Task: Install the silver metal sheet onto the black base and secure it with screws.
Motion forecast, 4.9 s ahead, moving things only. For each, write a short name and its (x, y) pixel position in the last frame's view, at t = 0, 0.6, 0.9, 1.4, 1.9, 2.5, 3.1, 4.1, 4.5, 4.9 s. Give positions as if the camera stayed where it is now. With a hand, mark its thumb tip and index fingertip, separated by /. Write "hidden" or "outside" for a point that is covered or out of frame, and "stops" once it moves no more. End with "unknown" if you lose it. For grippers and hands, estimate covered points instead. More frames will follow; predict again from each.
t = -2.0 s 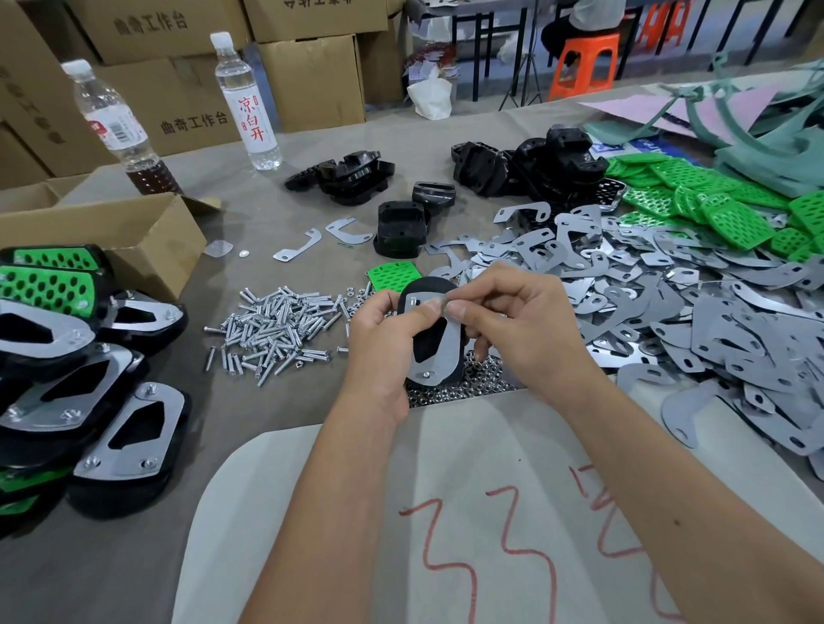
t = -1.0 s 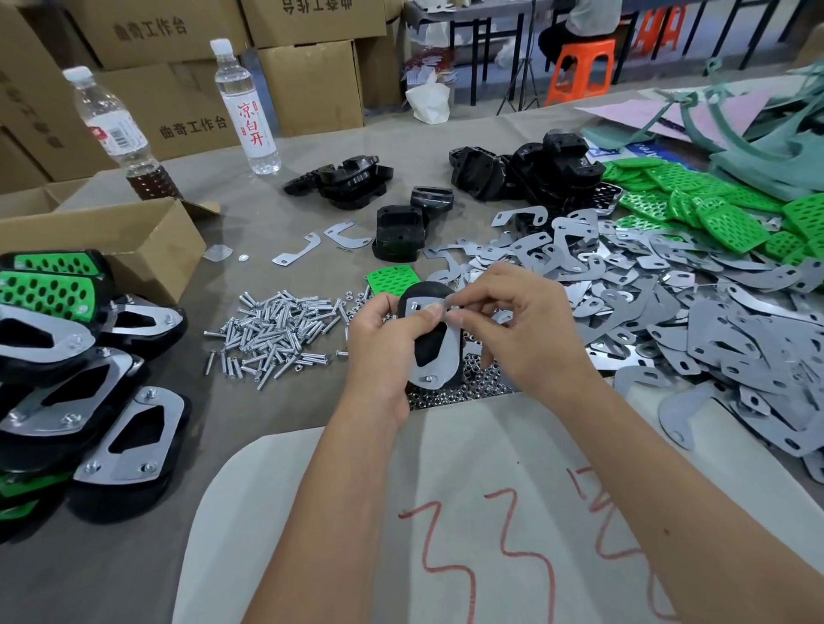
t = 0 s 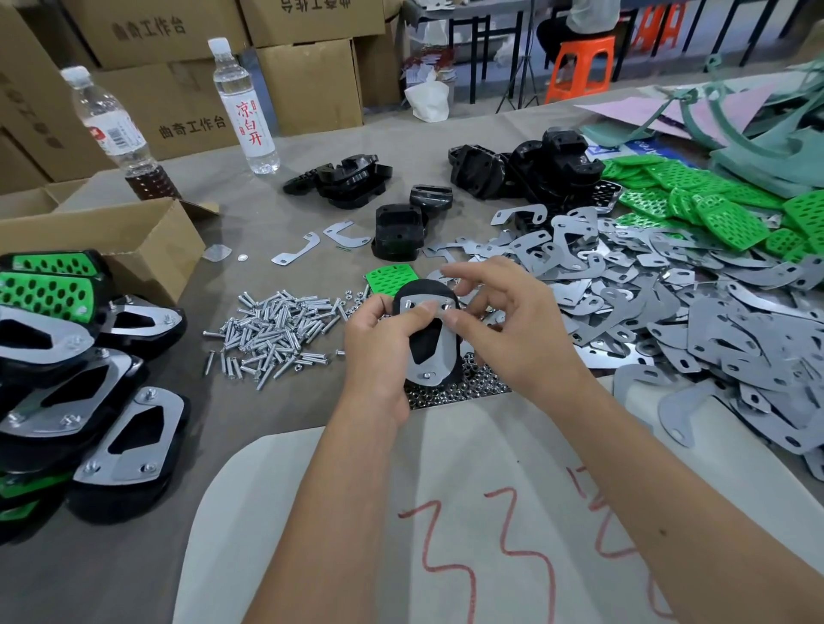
right hand: (445, 314)/(440, 285) (454, 300)/(455, 295) (452, 307)/(450, 297) (449, 306)/(449, 304) (445, 309)/(451, 303) (447, 310)/(447, 303) (469, 285)/(465, 306) (446, 314)/(444, 308) (444, 312)/(461, 315) (446, 309)/(444, 303)

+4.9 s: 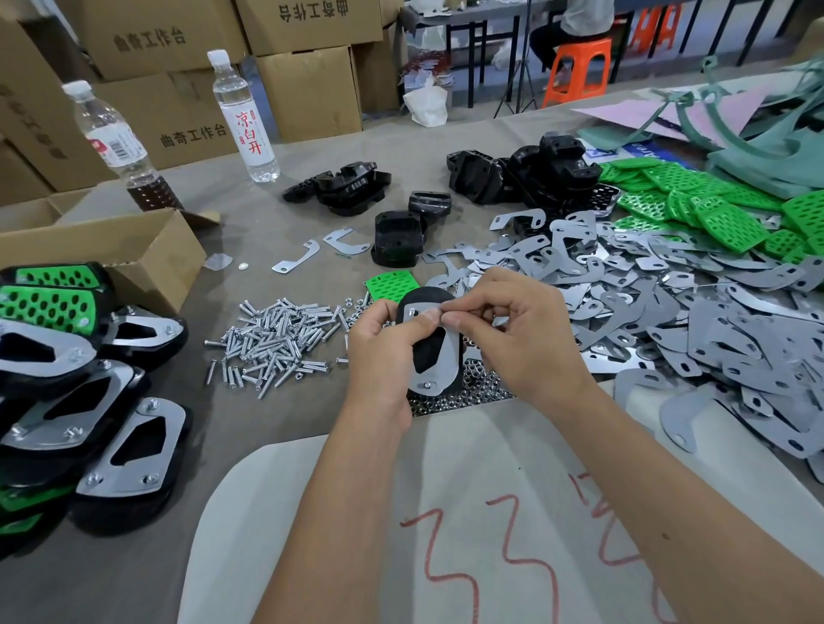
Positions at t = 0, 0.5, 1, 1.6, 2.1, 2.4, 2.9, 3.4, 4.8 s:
black base assembly with silver plate and green grid: (431, 342) (430, 344) (425, 348) (414, 343) (414, 343) (397, 339) (363, 327) (411, 340) (417, 345)
left hand: (440, 317)/(422, 321) (437, 319)/(415, 322) (434, 324)/(418, 327) (427, 318)/(399, 328) (429, 316)/(408, 321) (403, 307)/(375, 323) (367, 298)/(346, 314) (418, 319)/(399, 317) (429, 321)/(421, 311)
right hand: (446, 316)/(443, 311) (451, 320)/(445, 316) (444, 321)/(452, 325) (438, 328)/(445, 303) (432, 325)/(456, 332) (436, 321)/(445, 319) (440, 327)/(446, 332) (443, 312)/(445, 309) (440, 316)/(435, 311)

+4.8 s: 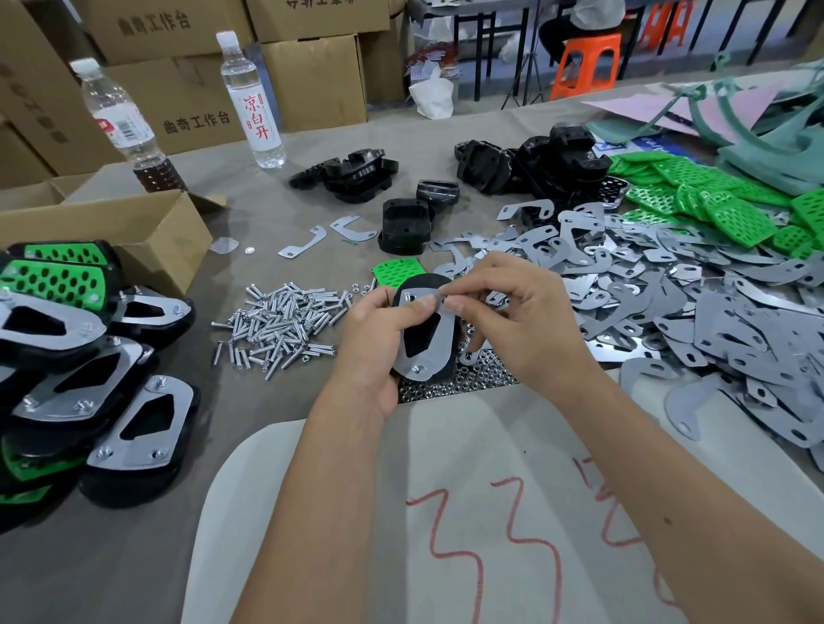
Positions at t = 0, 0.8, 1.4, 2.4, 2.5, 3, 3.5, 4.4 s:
black base assembly with silver plate and green grid: (425, 329) (431, 334) (413, 323) (429, 330) (429, 330) (446, 317) (389, 307) (425, 329)
left hand: (438, 306)/(430, 296) (442, 312)/(430, 305) (422, 301)/(412, 299) (439, 306)/(425, 303) (439, 305)/(425, 304) (443, 303)/(429, 305) (384, 287)/(386, 297) (422, 305)/(423, 285)
right hand: (449, 301)/(444, 295) (447, 315)/(466, 308) (473, 270)/(482, 333) (457, 301)/(449, 298) (456, 300)/(451, 301) (459, 276)/(479, 286) (449, 317)/(461, 317) (467, 293)/(468, 295)

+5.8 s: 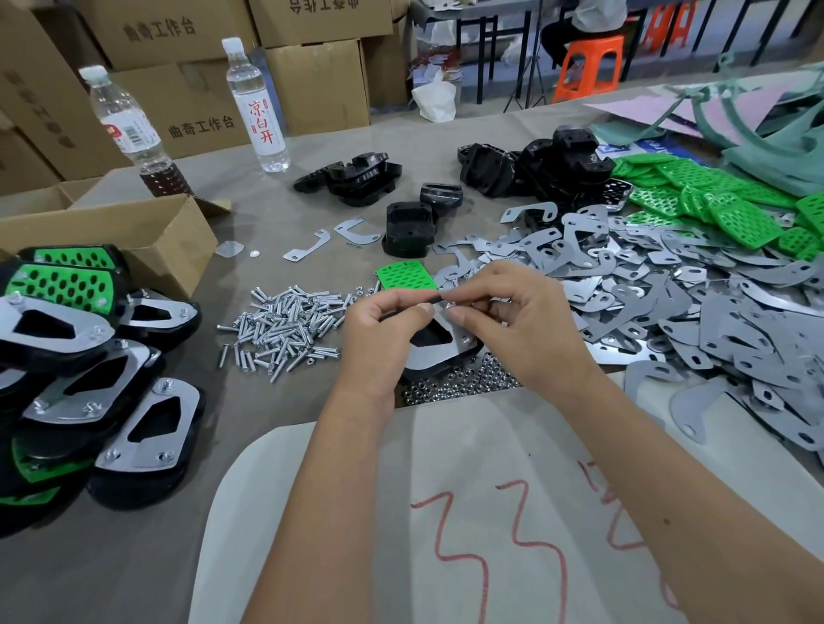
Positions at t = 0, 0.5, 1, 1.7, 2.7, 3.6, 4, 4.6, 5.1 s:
black base assembly with silver plate and green grid: (435, 338) (437, 331) (442, 329) (431, 327) (407, 296) (415, 294) (415, 301) stops
left hand: (435, 310)/(443, 297) (422, 309)/(431, 294) (425, 306)/(436, 296) (418, 308)/(425, 293) (402, 289)/(400, 273) (419, 290)/(411, 274) (418, 295)/(412, 278) (421, 295)/(419, 283) (420, 295)/(420, 282)
right hand: (449, 313)/(446, 299) (465, 284)/(473, 318) (484, 261)/(449, 272) (488, 258)/(466, 314) (440, 323)/(443, 314) (443, 315)/(451, 302) (448, 324)/(439, 313) stops

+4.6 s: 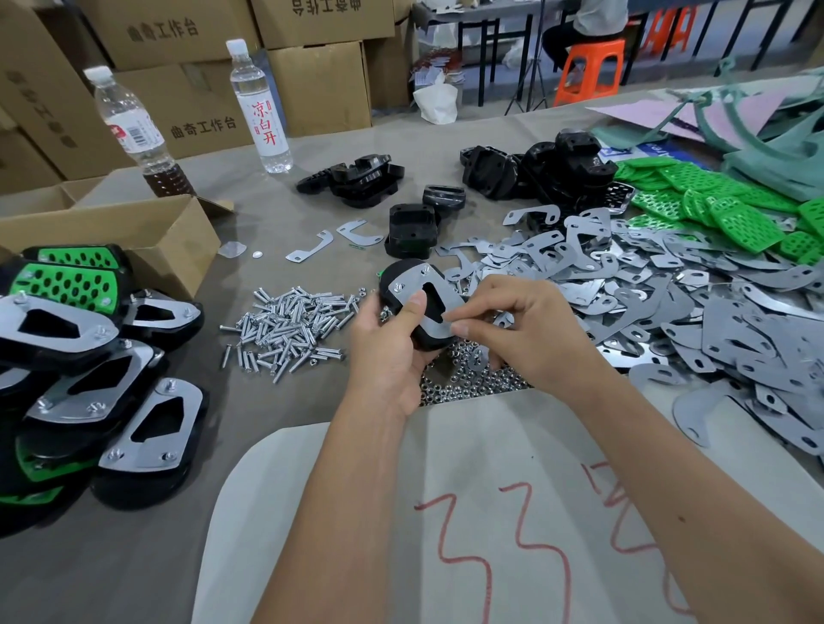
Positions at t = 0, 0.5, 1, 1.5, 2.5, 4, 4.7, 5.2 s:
black base assembly with silver plate and green grid: (424, 304) (424, 304) (426, 304) (422, 301) (408, 298) (465, 284) (425, 296) (279, 328)
left hand: (424, 297)/(422, 285) (424, 297)/(423, 284) (425, 296)/(425, 285) (420, 295)/(422, 284) (406, 293)/(399, 280) (497, 314)/(445, 280) (421, 299)/(378, 292) (110, 359)/(89, 328)
right hand: (455, 327)/(447, 315) (451, 328)/(444, 319) (446, 327)/(453, 319) (451, 322)/(448, 312) (473, 282)/(459, 322) (480, 278)/(509, 332) (440, 303)/(437, 306) unknown

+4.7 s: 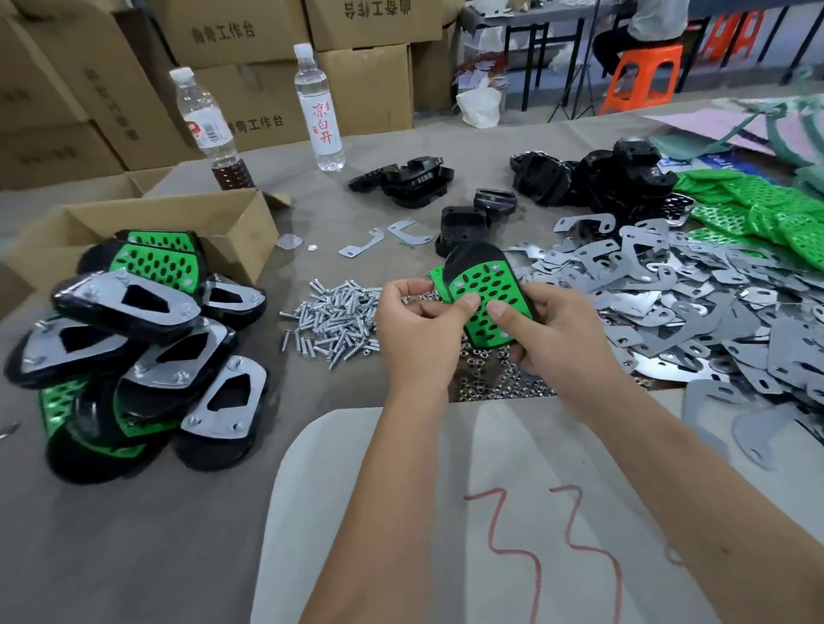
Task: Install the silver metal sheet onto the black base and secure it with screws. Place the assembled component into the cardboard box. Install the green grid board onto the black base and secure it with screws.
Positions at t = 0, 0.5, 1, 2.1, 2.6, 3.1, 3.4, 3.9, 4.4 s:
black base assembly with silver plate and green grid: (487, 295) (343, 317) (229, 335) stops
black perforated base: (462, 230) (462, 230) (462, 230) (663, 285) (603, 280) (470, 317) (477, 309) stops
green grid board: hidden hidden hidden (799, 227) (709, 239) (522, 291) (526, 294) (530, 288) (535, 274)
left hand: (473, 299)/(431, 290) (196, 334)/(181, 305) (324, 271)/(326, 256) (668, 226)/(637, 261) (597, 256)/(586, 267) (459, 312)/(451, 299) (472, 303)/(462, 295) (471, 305)/(469, 295) (459, 305)/(460, 293)

